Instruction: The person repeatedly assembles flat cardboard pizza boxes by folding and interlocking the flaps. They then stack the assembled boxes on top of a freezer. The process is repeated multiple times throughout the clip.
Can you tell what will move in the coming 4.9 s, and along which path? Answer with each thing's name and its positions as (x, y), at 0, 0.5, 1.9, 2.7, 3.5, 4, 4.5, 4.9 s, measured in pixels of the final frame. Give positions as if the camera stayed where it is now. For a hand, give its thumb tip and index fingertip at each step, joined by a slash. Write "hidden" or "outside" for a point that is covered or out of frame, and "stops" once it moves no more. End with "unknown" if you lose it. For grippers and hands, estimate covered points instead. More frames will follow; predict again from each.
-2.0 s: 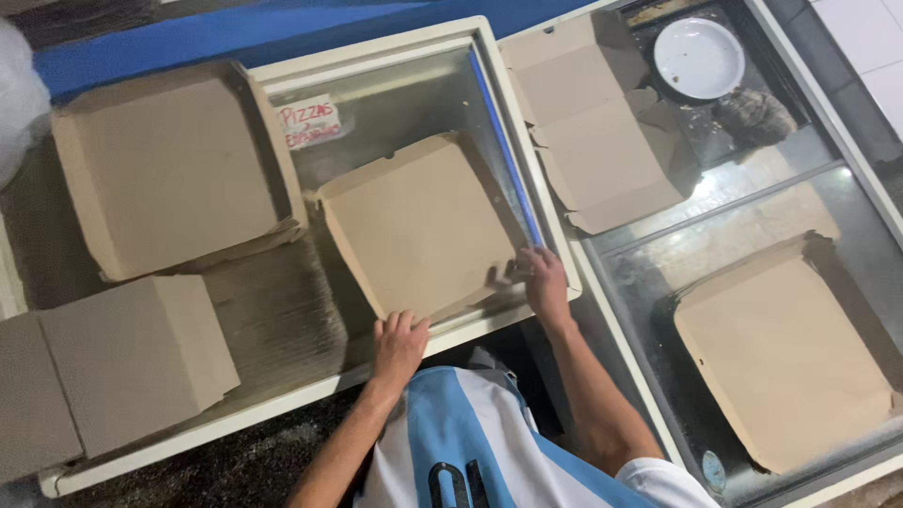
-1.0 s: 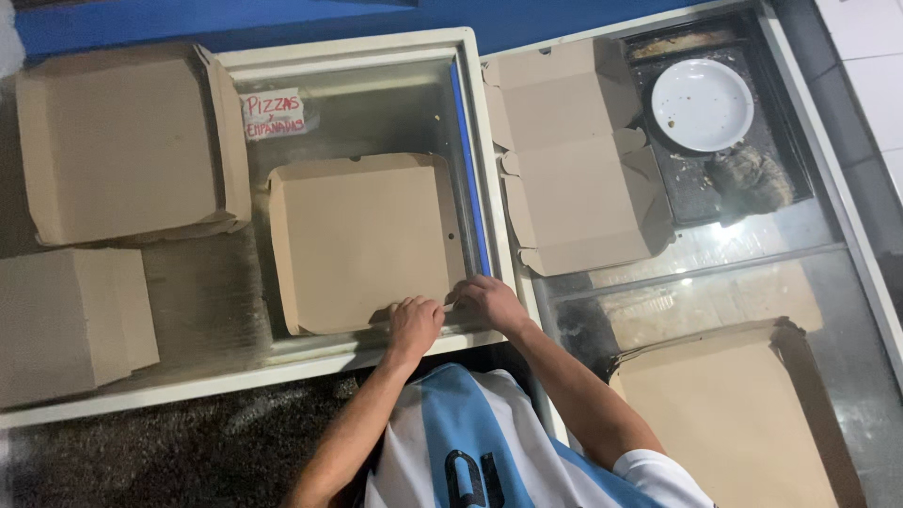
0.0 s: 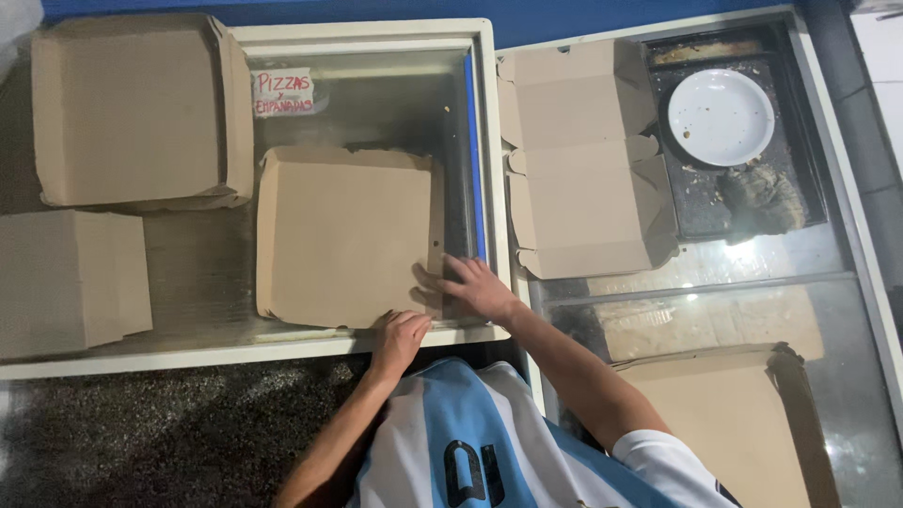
brown cardboard pizza box tray: (350, 237) (350, 237) (345, 237) (366, 235) (365, 226) (365, 235) (353, 222) (351, 220)
left hand: (427, 319)/(431, 318) (422, 324)/(421, 323) (415, 318)/(406, 318) (397, 333)/(393, 331) (374, 303)/(370, 277) (402, 323)/(404, 315) (405, 321)/(401, 306) (418, 309)/(413, 319)
right hand: (450, 304)/(439, 285) (421, 309)/(420, 300) (414, 311)/(423, 301) (454, 272)/(458, 268) (412, 313)/(415, 310) (469, 274)/(469, 272) (435, 288)/(444, 278) (424, 287)/(431, 280)

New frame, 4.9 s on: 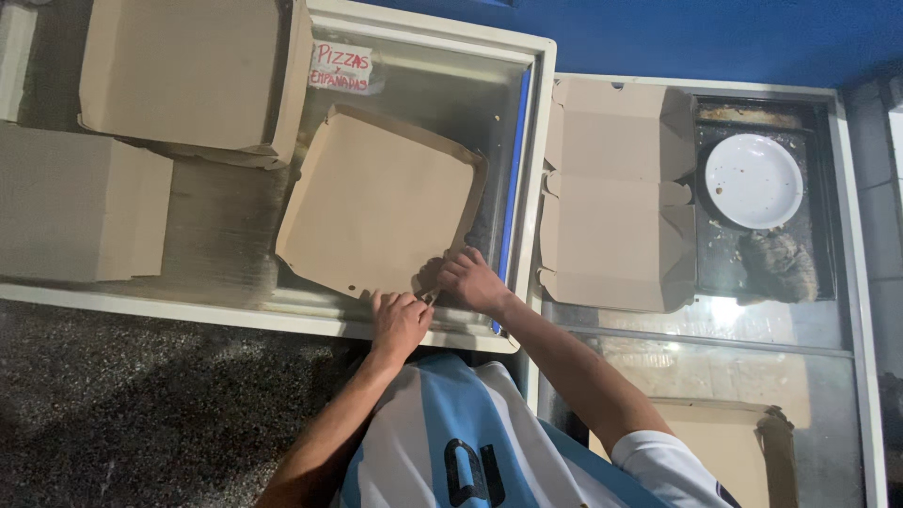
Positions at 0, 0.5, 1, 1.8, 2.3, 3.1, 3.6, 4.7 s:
brown cardboard pizza box tray: (381, 206) (379, 203) (378, 205) (379, 206) (380, 205) (410, 203) (373, 234) (412, 203)
left hand: (430, 307)/(422, 315) (434, 302)/(422, 311) (431, 303)/(427, 309) (427, 300)/(426, 307) (432, 308)/(422, 306) (371, 299)/(377, 288) (437, 289)/(422, 273) (440, 312)/(429, 321)
right hand: (440, 286)/(447, 281) (437, 287)/(445, 282) (439, 289)/(446, 283) (435, 289)/(444, 285) (439, 292)/(446, 285) (471, 256)/(476, 254) (439, 282)/(430, 289) (449, 298)/(458, 290)

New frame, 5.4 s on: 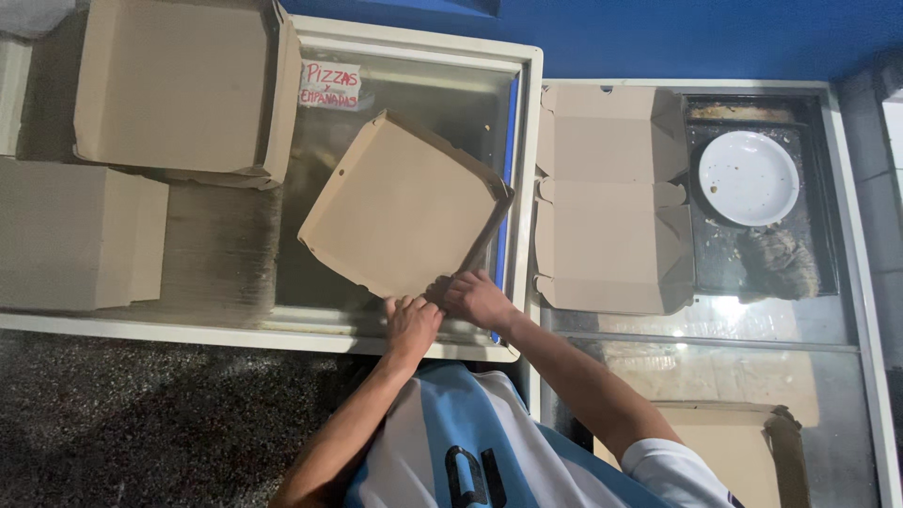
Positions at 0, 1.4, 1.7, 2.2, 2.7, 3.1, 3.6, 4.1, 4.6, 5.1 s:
brown cardboard pizza box tray: (404, 212) (410, 226) (394, 222) (365, 207) (312, 258) (262, 231) (168, 53) (193, 62) (180, 80) (180, 90)
left hand: (441, 314)/(432, 319) (326, 218)/(323, 204) (302, 207)/(304, 195) (195, 162)/(228, 171) (170, 221)/(151, 183) (130, 201)/(120, 156) outside (80, 18)/(92, 15) (47, 30)/(64, 25) (62, 57)/(68, 50)
right hand: (445, 307)/(453, 300) (481, 262)/(491, 249) (474, 266)/(486, 250) (448, 270)/(465, 240) (445, 258)/(454, 237) (377, 246)/(388, 211) (294, 74)/(301, 53) (295, 72)/(297, 55) (301, 101)/(306, 85) (282, 121)/(299, 101)

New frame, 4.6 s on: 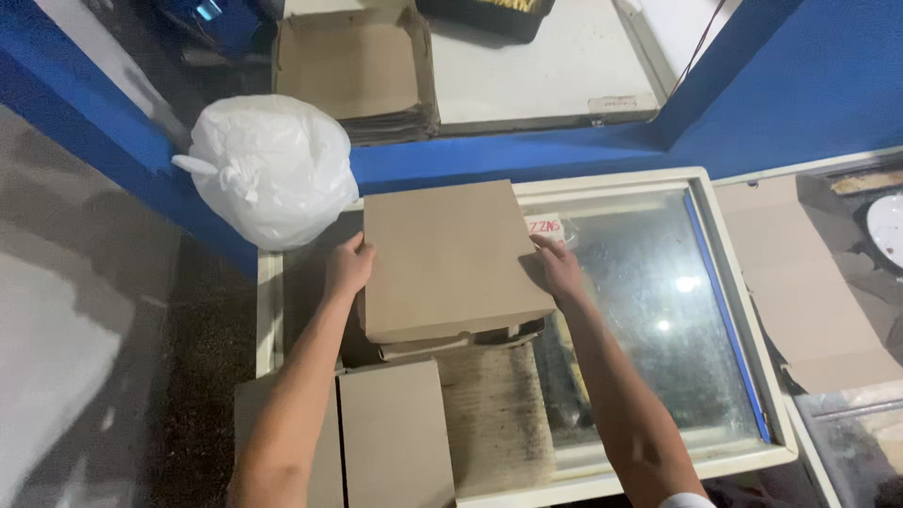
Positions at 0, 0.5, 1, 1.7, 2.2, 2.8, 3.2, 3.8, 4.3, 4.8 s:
left hand: (379, 248)/(367, 237) (379, 265)/(360, 255) (376, 359)/(360, 304) (388, 343)/(383, 293) (399, 324)/(366, 298) (390, 315)/(357, 308) (389, 312)/(357, 307) (375, 309)/(357, 305) (375, 308)/(354, 304) (374, 306)/(362, 311)
right hand: (541, 251)/(533, 236) (531, 272)/(532, 251) (523, 349)/(539, 282) (514, 334)/(535, 290) (521, 312)/(548, 280) (534, 309)/(534, 301) (538, 314)/(535, 317) stops

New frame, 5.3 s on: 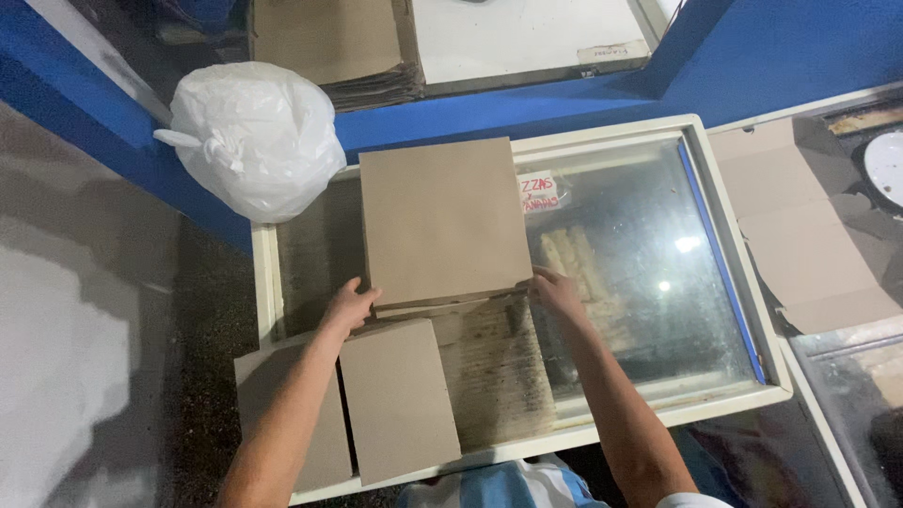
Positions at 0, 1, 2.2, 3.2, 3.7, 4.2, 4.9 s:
brown cardboard pizza box tray: hidden hidden outside outside outside outside (816, 398)
left hand: (380, 293)/(356, 284) (382, 268)/(360, 275) (628, 380)/(626, 373) (890, 432)/(886, 403) (896, 434)/(885, 402) outside/(867, 417) (714, 462)/(674, 432)
right hand: (527, 280)/(529, 270) (524, 255)/(526, 254) outside outside outside outside (888, 460)/(885, 436)

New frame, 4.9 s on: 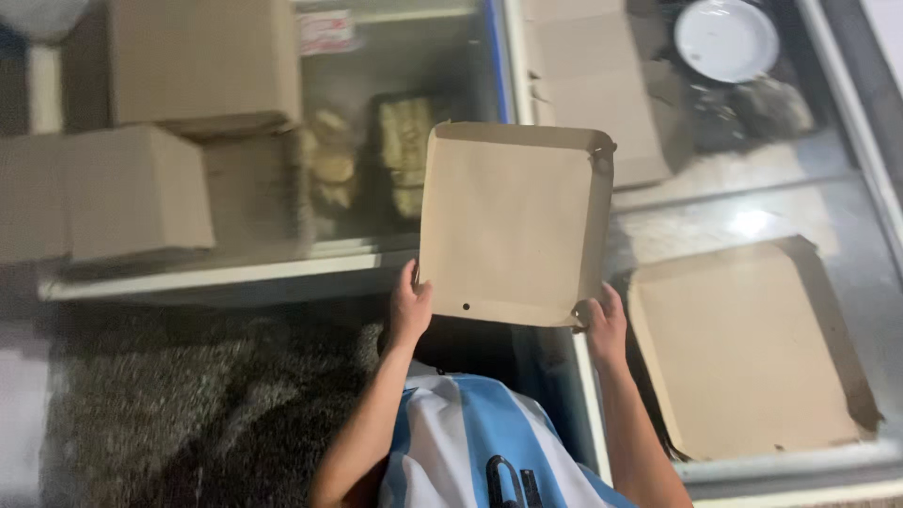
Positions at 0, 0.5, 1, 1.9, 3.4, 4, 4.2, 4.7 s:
brown cardboard pizza box tray: (514, 224) (404, 188) (384, 172) (383, 172) (385, 154) (384, 154) stops
left hand: (428, 282)/(411, 261) (349, 264)/(329, 232) (413, 271)/(411, 254) (447, 234)/(438, 247) (412, 236)/(416, 223) (344, 260)/(346, 260) (349, 256)/(344, 256) (344, 251)/(339, 252)
right hand: (597, 298)/(609, 283) (495, 259)/(515, 231) (480, 254)/(478, 224) (470, 243)/(474, 241) (478, 221)/(479, 218) (377, 271)/(369, 250) (365, 266)/(363, 262) (360, 250)/(364, 250)

